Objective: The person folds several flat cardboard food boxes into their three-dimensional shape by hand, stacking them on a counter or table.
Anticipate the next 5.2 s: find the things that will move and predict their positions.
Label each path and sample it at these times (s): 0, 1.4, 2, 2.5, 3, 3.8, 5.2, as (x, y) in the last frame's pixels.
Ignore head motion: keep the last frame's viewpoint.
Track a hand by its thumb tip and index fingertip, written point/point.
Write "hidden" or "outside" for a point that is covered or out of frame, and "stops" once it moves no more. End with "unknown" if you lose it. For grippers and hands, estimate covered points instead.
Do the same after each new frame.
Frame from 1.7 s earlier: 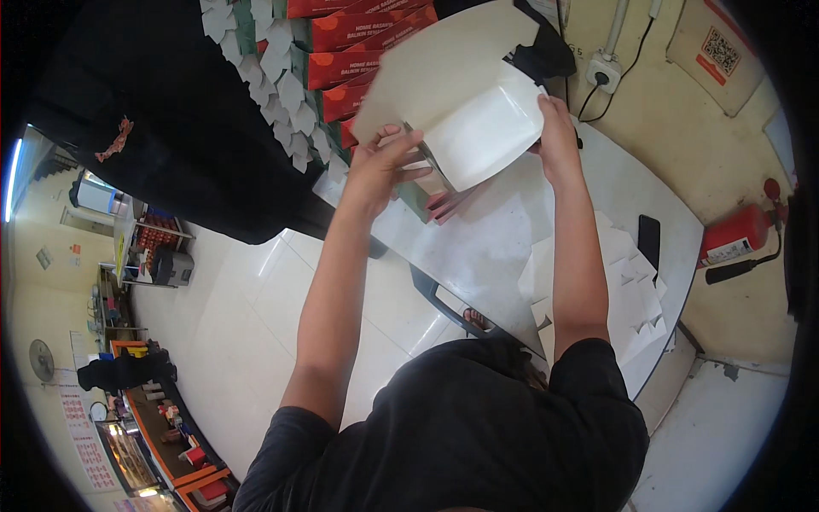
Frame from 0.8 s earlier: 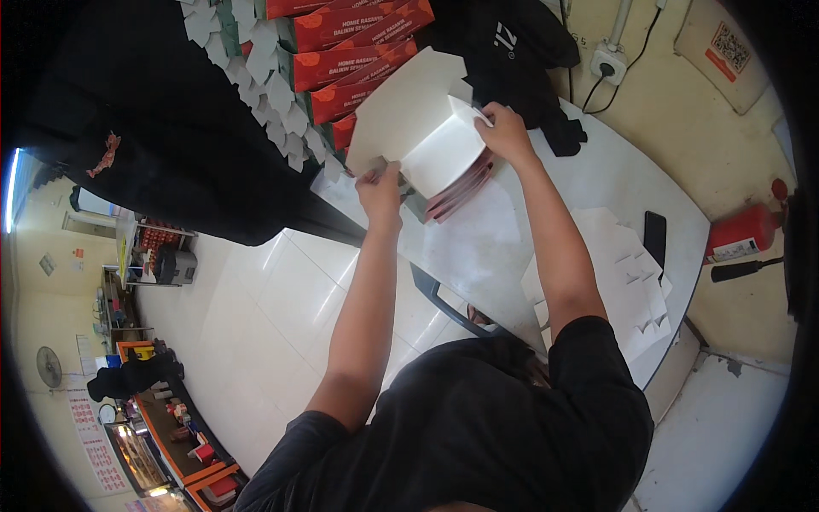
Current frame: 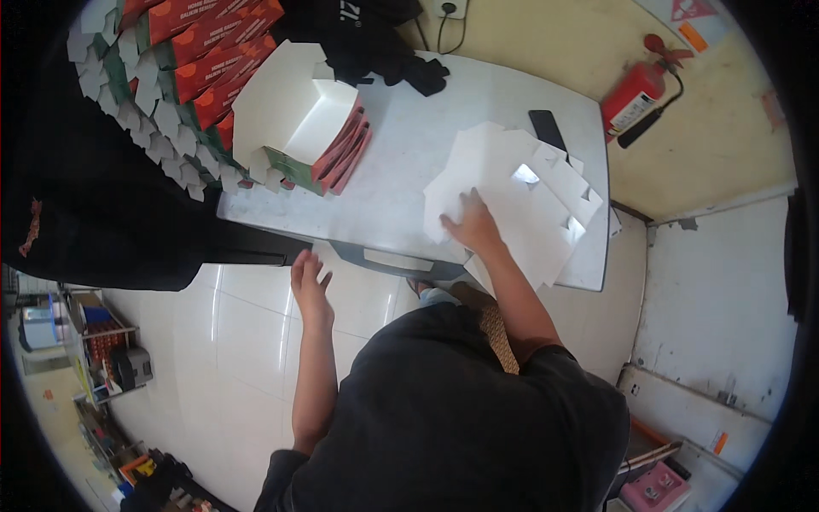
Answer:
red and green cardboard food box: (499, 205) (343, 292) (272, 453) (260, 475) (262, 486) (247, 467) (258, 433)
left hand: (310, 257)/(307, 251) (311, 348)/(335, 328) (336, 381)/(334, 363) (308, 418)/(302, 397) (286, 435)/(287, 413) (265, 413)/(260, 402) (259, 442)/(242, 440)
right hand: (444, 219)/(467, 192) (425, 340)/(410, 337) (317, 404)/(297, 372) (340, 438)/(292, 452) (341, 445)/(302, 450) (315, 420)/(286, 424) (307, 393)/(313, 374)

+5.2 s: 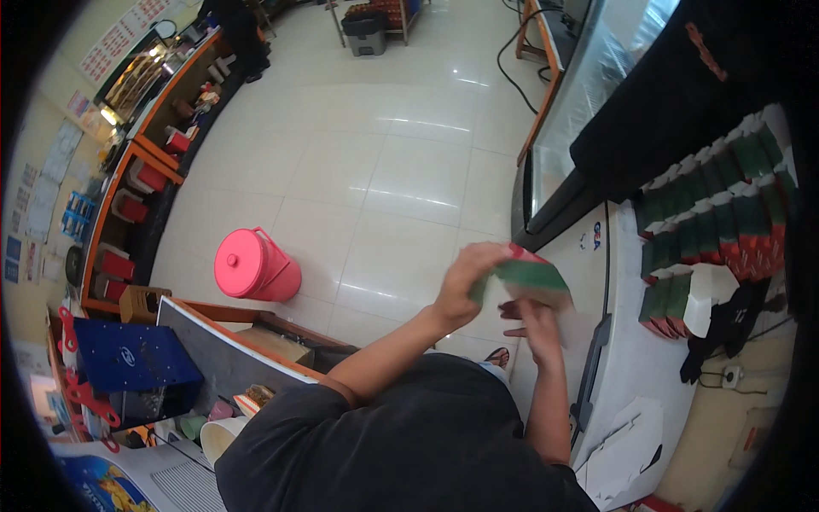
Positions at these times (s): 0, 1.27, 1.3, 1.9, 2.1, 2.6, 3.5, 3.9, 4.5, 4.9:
red and green cardboard food box: (527, 278) (577, 315) (585, 313) (666, 353) (703, 301) (704, 294) (710, 297) stops
red and green cardboard food box: (623, 458) (623, 458) (623, 458) (623, 458) (623, 458) (610, 450) (654, 405) (627, 356) (568, 334) (549, 340)
left hand: (487, 262)/(492, 240) (537, 328)/(554, 306) (539, 332)/(557, 312) (648, 329)/(647, 313) (688, 281)/(681, 269) (686, 294)/(681, 268) (638, 398)/(626, 406) (593, 343)/(600, 336) (541, 305)/(557, 292) (516, 312)/(527, 296)
right hand: (506, 306)/(506, 304) (592, 330)/(591, 314) (599, 329)/(597, 319) (645, 367)/(650, 373) (678, 384)/(688, 387) (617, 461)/(617, 479) (618, 431)/(632, 419) (574, 428)/(601, 392) (574, 374)/(580, 348) (604, 347)/(585, 323)

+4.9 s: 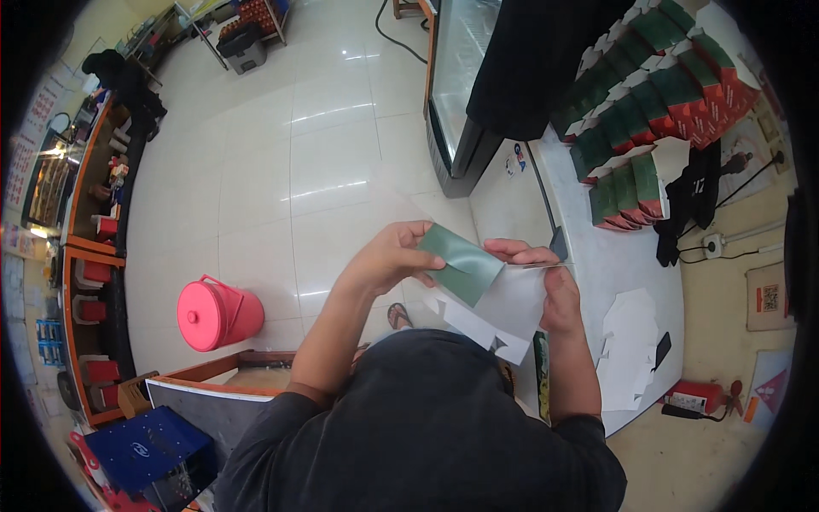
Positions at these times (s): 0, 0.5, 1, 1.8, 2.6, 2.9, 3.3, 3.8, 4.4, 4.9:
red and green cardboard food box: (480, 282) (451, 258) (444, 243) (429, 211) (472, 240) (475, 243) (480, 255) (478, 253) (560, 253) (641, 262)
left hand: (441, 264)/(449, 244) (438, 255)/(442, 233) (393, 200)/(419, 210) (479, 260)/(466, 227) (435, 273)/(438, 245) (453, 301)/(454, 255) (459, 301)/(462, 266) (454, 292)/(458, 252) (525, 275)/(538, 242) (603, 265)/(622, 247)
right hand: (547, 268)/(514, 250) (482, 315)/(471, 287) (468, 285)/(468, 249) (467, 251)/(486, 223) (476, 238)/(473, 220) (492, 249)/(483, 225) (502, 258)/(498, 227) (487, 263)/(493, 229) (580, 259)/(555, 241) (628, 271)/(630, 289)

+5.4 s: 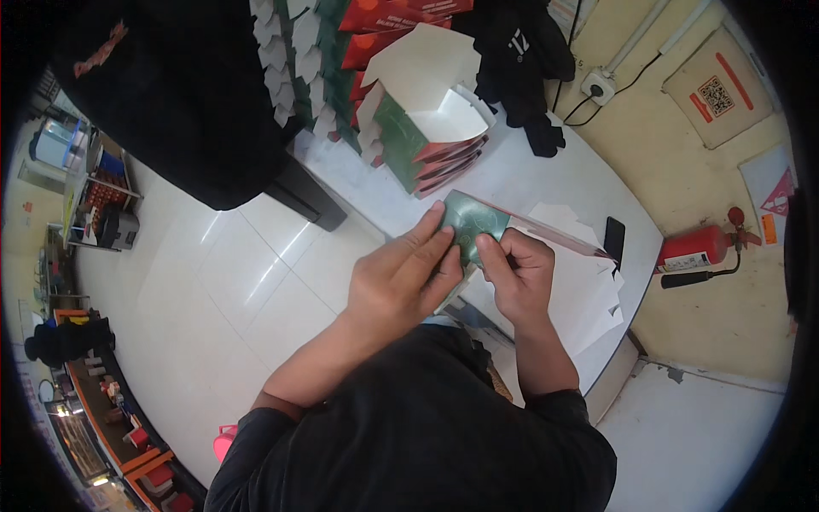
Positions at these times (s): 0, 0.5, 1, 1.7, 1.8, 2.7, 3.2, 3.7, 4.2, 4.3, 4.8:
red and green cardboard food box: (489, 230) (526, 190) (539, 174) (460, 79) (435, 75) (434, 85) stops
red and green cardboard food box: (578, 292) (578, 292) (578, 292) (578, 292) (578, 292) (543, 283) (576, 281) (486, 356) (309, 384) (303, 390) (261, 405)
left hand: (453, 254)/(446, 231) (496, 212)/(493, 194) (511, 196)/(508, 179) (402, 123)/(401, 125) (394, 127)/(400, 126) (389, 257)/(392, 249) (499, 266)/(503, 274) (449, 327)/(462, 311) (336, 381)/(342, 360) (323, 389)/(326, 363) (271, 398)/(292, 373)
right hand: (475, 245)/(493, 270) (513, 219)/(512, 199) (528, 200)/(523, 195) (435, 115)/(435, 110) (400, 121)/(399, 115) (582, 314)/(609, 306) (593, 309)/(595, 309) (504, 409)/(499, 388) (369, 407)/(329, 399) (342, 417)/(318, 394) (304, 410)/(276, 389)

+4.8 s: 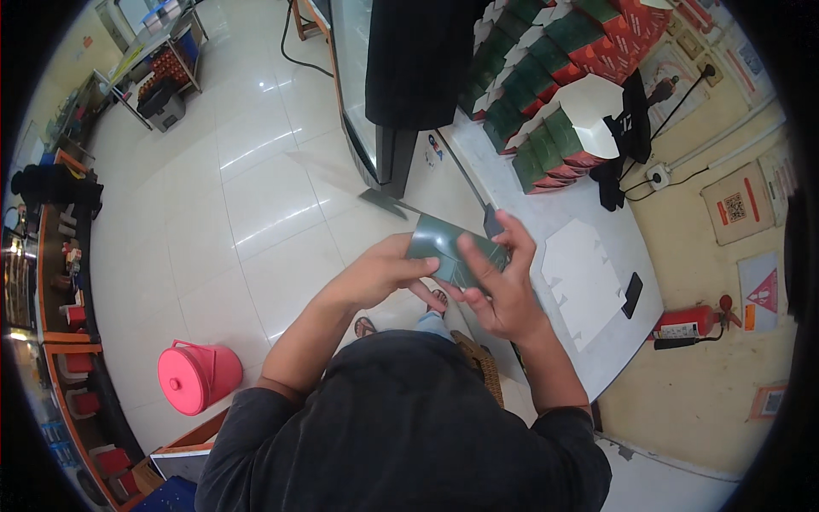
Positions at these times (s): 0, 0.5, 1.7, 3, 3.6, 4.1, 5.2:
red and green cardboard food box: (448, 250) (430, 199) (422, 224) (530, 244) (609, 214) (617, 121) (586, 116)
left hand: (440, 256)/(457, 246) (394, 201)/(392, 190) (371, 228)/(371, 204) (477, 265)/(494, 243) (584, 226)/(588, 210) (575, 128)/(557, 116) (526, 194)/(518, 183)
right hand: (456, 286)/(465, 242) (470, 275)/(471, 251) (430, 264)/(415, 260) (539, 246)/(528, 235) (589, 229)/(586, 246) (620, 156)/(617, 153) (616, 269)/(631, 284)

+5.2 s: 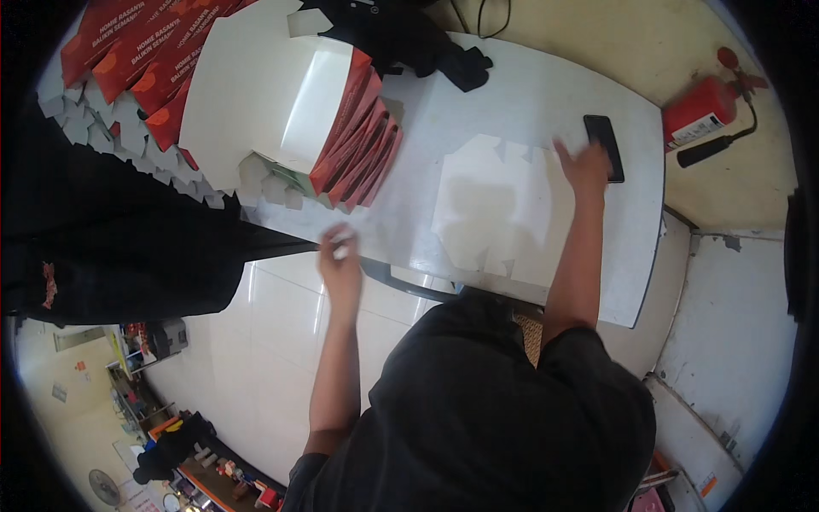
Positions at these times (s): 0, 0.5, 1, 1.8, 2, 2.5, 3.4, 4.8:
red and green cardboard food box: (499, 215) (502, 231) (405, 344) (285, 436) (282, 435) (269, 448) (257, 443) (279, 421)
left hand: (355, 232)/(342, 223) (426, 230)/(415, 231) (361, 332)/(409, 315) (324, 434)/(308, 412) (328, 436)/(315, 411) (315, 459)/(304, 428) (271, 425)/(260, 412) (272, 387)/(274, 372)
right hand: (552, 148)/(589, 142) (575, 212)/(593, 197) (494, 396)/(452, 404) (361, 471)/(319, 451) (354, 452)/(309, 451) (337, 463)/(293, 456) (305, 440)/(281, 442) (333, 441)/(315, 414)

